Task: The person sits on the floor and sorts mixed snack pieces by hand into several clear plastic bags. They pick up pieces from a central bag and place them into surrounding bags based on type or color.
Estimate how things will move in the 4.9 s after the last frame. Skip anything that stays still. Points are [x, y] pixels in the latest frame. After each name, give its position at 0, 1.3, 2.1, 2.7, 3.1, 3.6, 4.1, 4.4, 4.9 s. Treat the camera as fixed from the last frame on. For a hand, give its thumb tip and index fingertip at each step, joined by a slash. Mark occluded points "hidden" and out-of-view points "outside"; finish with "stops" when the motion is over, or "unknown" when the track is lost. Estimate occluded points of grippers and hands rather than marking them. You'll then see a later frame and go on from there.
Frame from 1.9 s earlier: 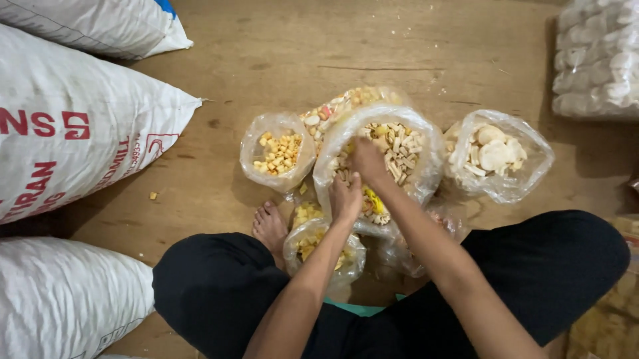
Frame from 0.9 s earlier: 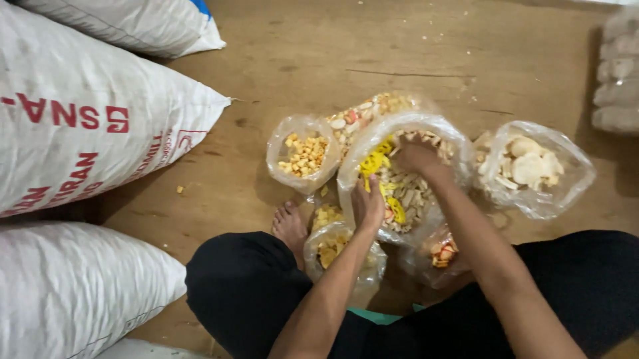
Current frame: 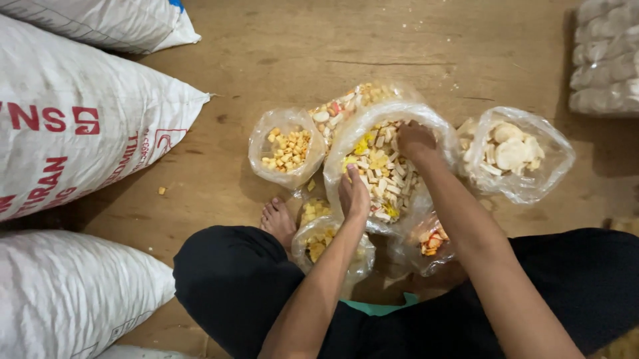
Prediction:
left hand: [350, 166]/[351, 176] [354, 173]/[362, 182] [354, 221]/[350, 216] [329, 178]/[332, 170] [354, 182]/[357, 174] [347, 170]/[347, 164] [335, 177]/[333, 169] [353, 181]/[349, 170] [376, 194]/[368, 186]
right hand: [399, 140]/[402, 129] [378, 171]/[376, 162] [350, 232]/[350, 225] [390, 168]/[385, 155] [384, 176]/[381, 169] [381, 177]/[379, 168] [387, 161]/[391, 163] [400, 164]/[396, 172] [396, 184]/[398, 175]

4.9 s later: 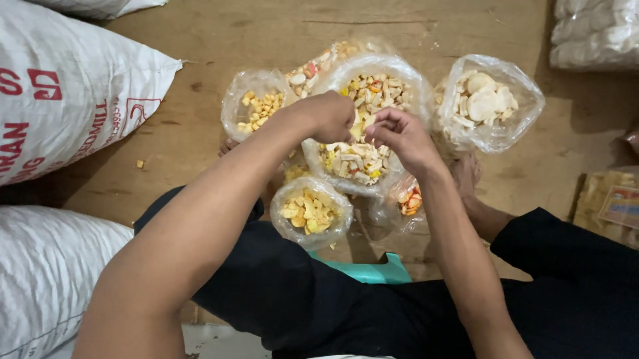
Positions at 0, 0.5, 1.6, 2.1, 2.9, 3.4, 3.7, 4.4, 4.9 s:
left hand: [349, 144]/[342, 138] [322, 138]/[315, 124] [312, 134]/[315, 126] [331, 125]/[337, 109] [339, 117]/[335, 100] [335, 113]/[333, 101] [340, 113]/[330, 105] [354, 116]/[334, 111] [361, 115]/[342, 108]
right hand: [369, 132]/[371, 123] [323, 207]/[313, 191] [373, 138]/[379, 133] [363, 102]/[364, 100] [341, 130]/[337, 125] [339, 132]/[341, 127] [341, 132]/[347, 130] [342, 129]/[346, 119] [356, 117]/[351, 114]

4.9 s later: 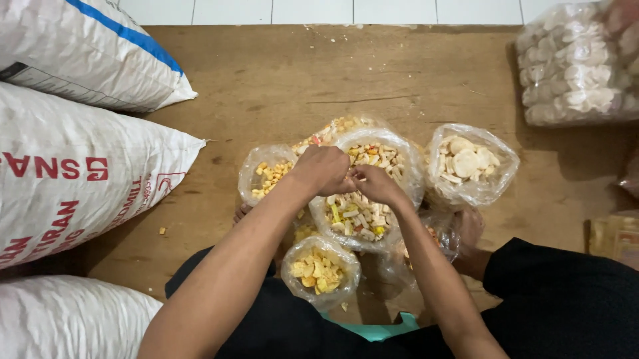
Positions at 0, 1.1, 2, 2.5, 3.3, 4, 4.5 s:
left hand: [353, 183]/[337, 178] [340, 171]/[334, 163] [342, 161]/[338, 154] [355, 163]/[357, 159] [284, 177]/[269, 166] [316, 183]/[305, 171] [348, 179]/[353, 156]
right hand: [351, 183]/[348, 181] [342, 171]/[346, 163] [348, 159]/[352, 154] [350, 156]/[357, 151] [376, 167]/[375, 161] [378, 181]/[381, 164] [357, 172]/[353, 169]

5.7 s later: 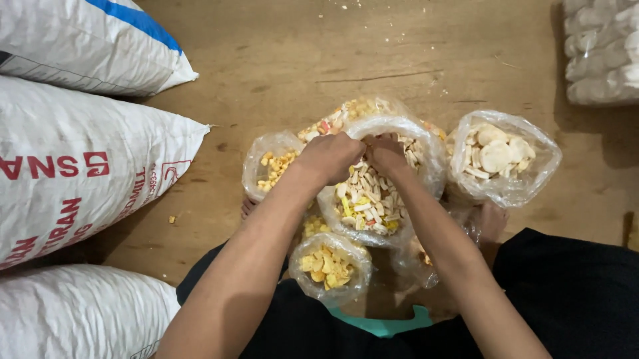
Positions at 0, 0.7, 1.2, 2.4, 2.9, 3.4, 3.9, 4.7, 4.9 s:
handful of white stick crackers: hidden hidden hidden hidden hidden hidden hidden [395, 171] [409, 157]
small bunch of yellow chips: hidden [355, 179] [338, 226] hidden hidden hidden hidden hidden hidden
left hand: [345, 170]/[351, 166] [350, 187]/[354, 175] [320, 233]/[328, 220] [312, 265]/[308, 249] [351, 213]/[347, 195] [350, 199]/[347, 186] [333, 207]/[327, 193] [422, 149]/[413, 155] [425, 123]/[423, 135]
right hand: [367, 151]/[364, 146] [368, 189]/[357, 169] [337, 231]/[329, 213] [363, 273]/[354, 256] [419, 220]/[409, 213] [376, 221]/[361, 195] [375, 218]/[373, 211] [397, 182]/[397, 156] [420, 175]/[409, 142]

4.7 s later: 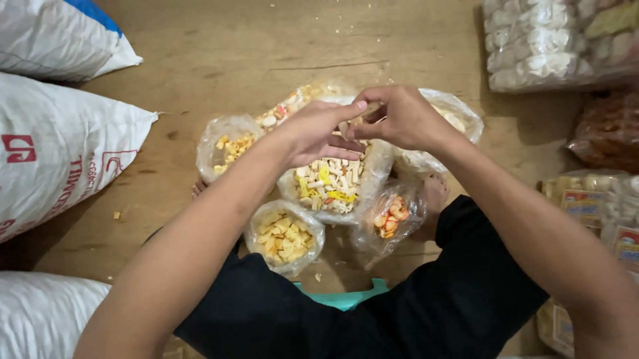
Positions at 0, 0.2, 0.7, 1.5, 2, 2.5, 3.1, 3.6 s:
handful of white stick crackers: [346, 127] [358, 111] [355, 120] [371, 122] [371, 121] [380, 132] [373, 128] [384, 128]
left hand: [368, 100]/[362, 114] [369, 75]/[370, 96] [365, 104]/[370, 106] [380, 106]/[384, 108] [378, 92]/[391, 108] [386, 93]/[399, 116] [378, 91]/[392, 114] [381, 85]/[402, 113]
right hand: [348, 137]/[347, 113] [368, 125]/[357, 97] [405, 106]/[391, 96] [386, 134]/[385, 116] [429, 120]/[432, 108] [398, 134]/[389, 117] [443, 109]/[446, 99] [400, 140]/[378, 118]

